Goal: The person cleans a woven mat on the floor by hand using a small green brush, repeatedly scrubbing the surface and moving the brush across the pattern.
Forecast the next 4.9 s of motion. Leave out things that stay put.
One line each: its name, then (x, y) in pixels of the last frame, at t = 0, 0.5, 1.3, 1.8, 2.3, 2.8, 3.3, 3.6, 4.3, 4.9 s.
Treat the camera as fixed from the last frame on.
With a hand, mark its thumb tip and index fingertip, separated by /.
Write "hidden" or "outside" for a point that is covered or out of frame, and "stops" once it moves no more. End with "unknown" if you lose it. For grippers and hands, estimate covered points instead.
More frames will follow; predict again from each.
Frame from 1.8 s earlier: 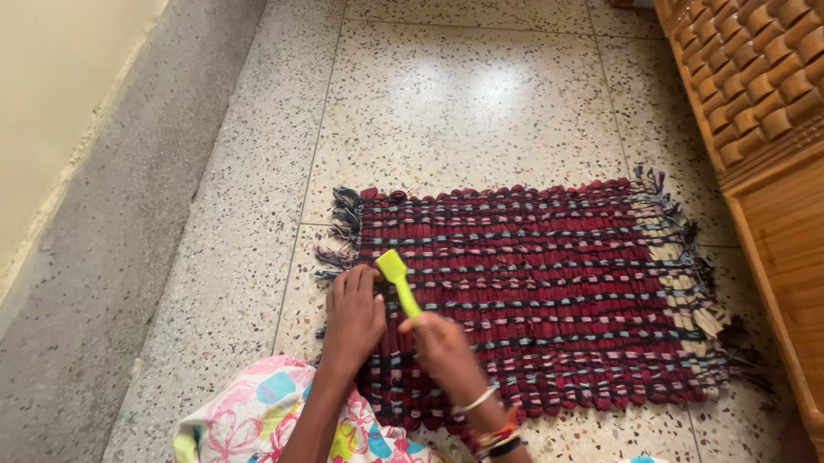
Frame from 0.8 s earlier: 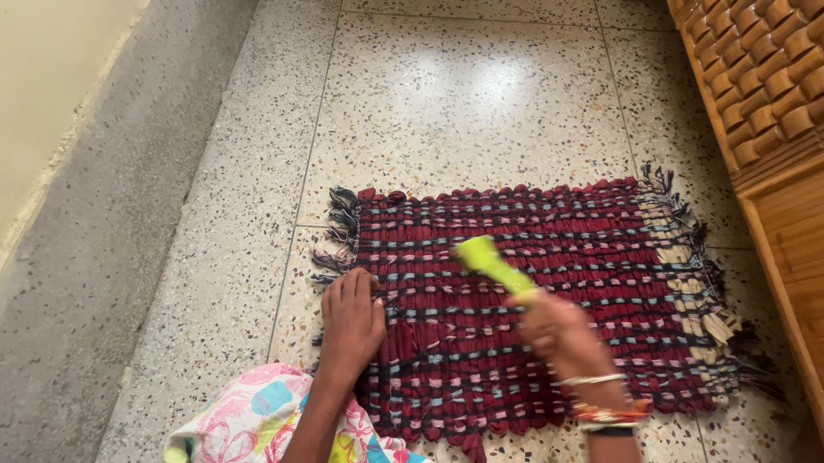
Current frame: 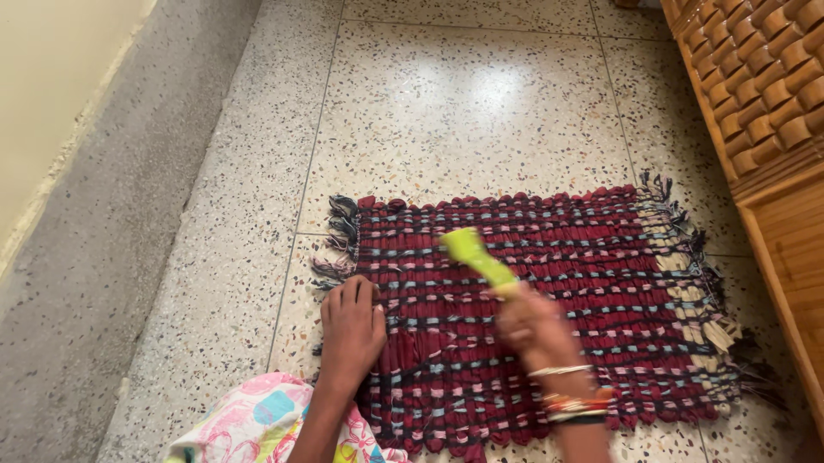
small green scrub brush: (485, 264) (498, 244) (470, 246) (531, 272) (419, 297) (538, 308) (544, 313) (549, 306) (612, 353) (633, 341)
left hand: (378, 313)/(372, 293) (382, 312)/(374, 292) (379, 312)/(373, 290) (379, 315)/(374, 296) (376, 316)/(373, 297) (344, 322)/(356, 298) (348, 325)/(355, 305) (355, 314)/(358, 303) (424, 358)/(411, 320) (432, 370)/(425, 312)
right hand: (516, 298)/(502, 303) (506, 278)/(489, 278) (469, 282)/(453, 282) (537, 289)/(509, 291) (448, 326)/(434, 344) (557, 348)/(537, 363) (560, 350)/(538, 363) (569, 345)/(548, 349) (628, 409)/(603, 389) (664, 381)/(638, 380)

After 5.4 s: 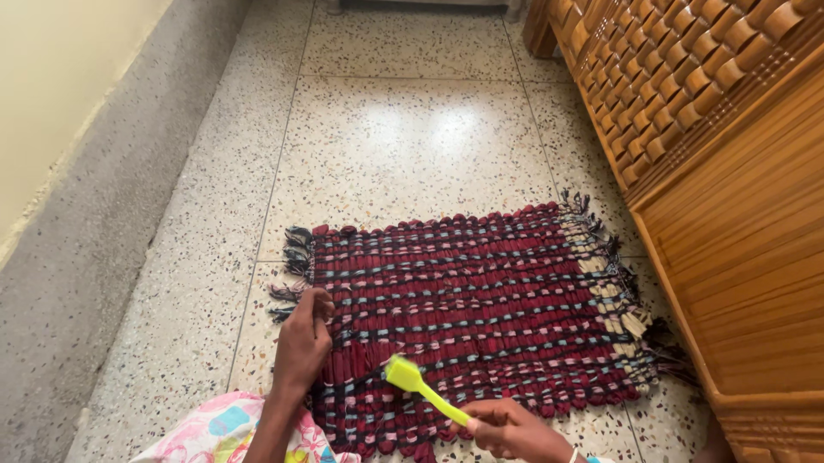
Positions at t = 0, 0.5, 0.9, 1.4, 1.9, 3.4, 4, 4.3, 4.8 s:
small green scrub brush: (430, 394) (552, 332) (480, 347) (429, 404) (559, 339) (456, 365) (474, 374) (484, 357) (391, 444)
left hand: (320, 313)/(325, 302) (317, 331)/(335, 305) (326, 325)/(337, 318) (330, 329)/(339, 325) (330, 331)/(340, 327) (328, 331)/(338, 329) stops
right hand: (475, 425)/(461, 427) (549, 361)/(531, 360) (514, 381)/(499, 392) (475, 431)/(468, 444) (557, 368)/(537, 372) (487, 404)/(478, 423) (493, 419)/(478, 428) (512, 405)/(498, 416) outside

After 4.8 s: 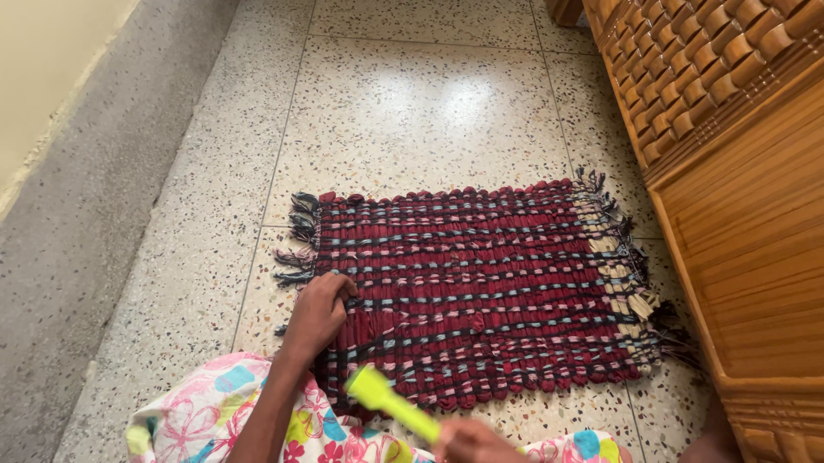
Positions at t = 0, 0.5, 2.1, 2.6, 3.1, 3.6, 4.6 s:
small green scrub brush: (399, 408) (456, 415) (605, 362) (469, 384) (503, 342) (563, 324) (623, 323)
left hand: (337, 297)/(348, 293) (339, 303)/(351, 297) (166, 431)/(142, 420) (419, 321)/(426, 299) (363, 301)/(368, 275) (355, 300)/(372, 280) (361, 321)/(379, 303)
right hand: (451, 430)/(449, 441) (509, 428)/(501, 440) (618, 391)/(601, 397) (508, 414)/(506, 425) (531, 382)/(524, 397) (566, 363)/(557, 367) (632, 360)/(613, 370)

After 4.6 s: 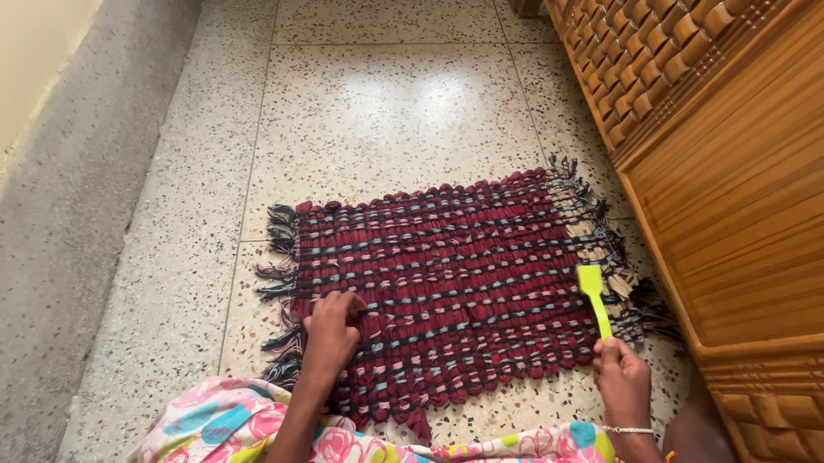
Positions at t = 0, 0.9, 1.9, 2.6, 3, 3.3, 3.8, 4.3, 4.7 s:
small green scrub brush: (597, 305) (551, 307) (456, 348) (458, 339) (541, 300) (481, 318) (540, 305) (565, 303) (532, 309)
left hand: (342, 329)/(358, 309) outside (377, 328)/(372, 292) (356, 332)/(312, 289) (358, 336)/(315, 288) (354, 327)/(314, 288) (354, 335)/(311, 291) (356, 328)/(323, 290) (354, 328)/(321, 291)
right hand: (609, 339)/(592, 351) (573, 341)/(561, 356) (498, 381)/(493, 399) (497, 372)/(491, 390) (563, 332)/(548, 345) (505, 358)/(498, 375) (553, 348)/(541, 355) (583, 338)/(566, 351) (565, 342)/(553, 358)

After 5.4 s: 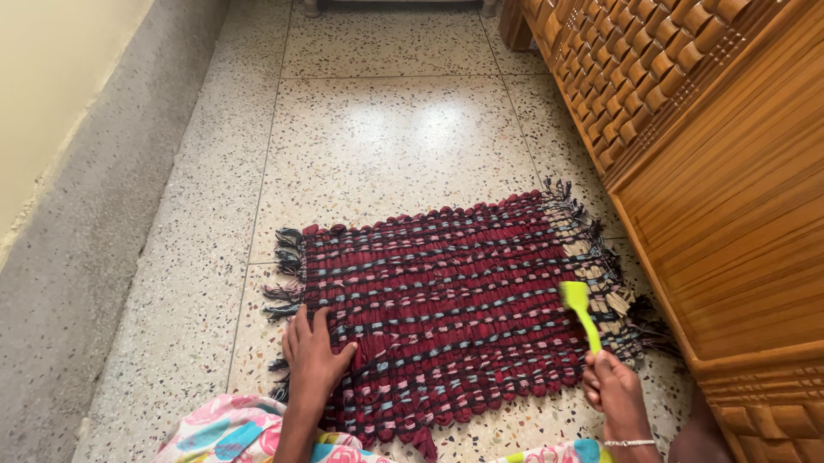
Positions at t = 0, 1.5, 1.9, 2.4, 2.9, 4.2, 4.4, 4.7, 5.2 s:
small green scrub brush: (585, 318) (431, 342) (467, 293) (561, 271) (366, 318) (534, 248) (370, 267) (413, 243) (369, 253)
right hand: (596, 353)/(580, 364) (466, 365)/(456, 377) (462, 329)/(452, 331) (572, 297)/(554, 299) (394, 342)/(387, 356) (533, 268)/(523, 268) (387, 293)/(376, 299) (433, 269)/(427, 277) (378, 295)/(373, 299)

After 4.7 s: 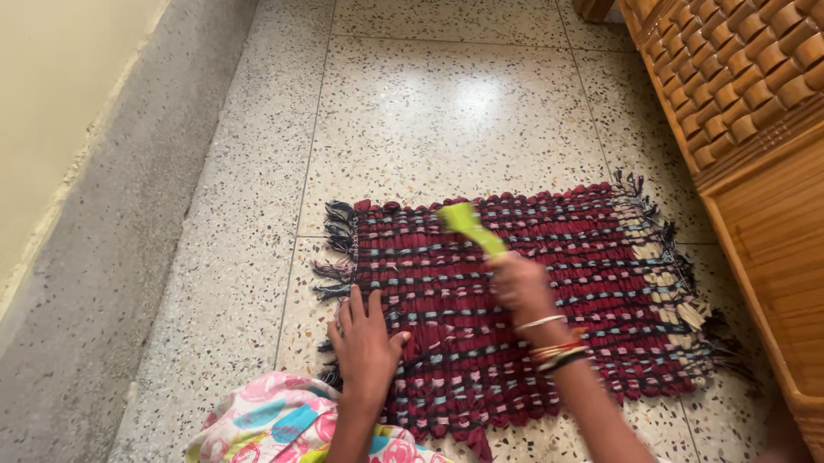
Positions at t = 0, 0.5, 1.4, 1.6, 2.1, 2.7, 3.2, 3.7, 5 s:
small green scrub brush: (478, 233) (429, 240) (382, 268) (493, 241) (457, 265) (639, 259) (581, 260) (405, 318) (674, 293)
right hand: (498, 263)/(491, 271) (436, 285)/(429, 289) (401, 300)/(394, 314) (520, 270)/(510, 280) (462, 306)/(450, 311) (645, 283)/(623, 287) (610, 293)/(591, 299) (442, 353)/(428, 359) (675, 323)/(660, 319)

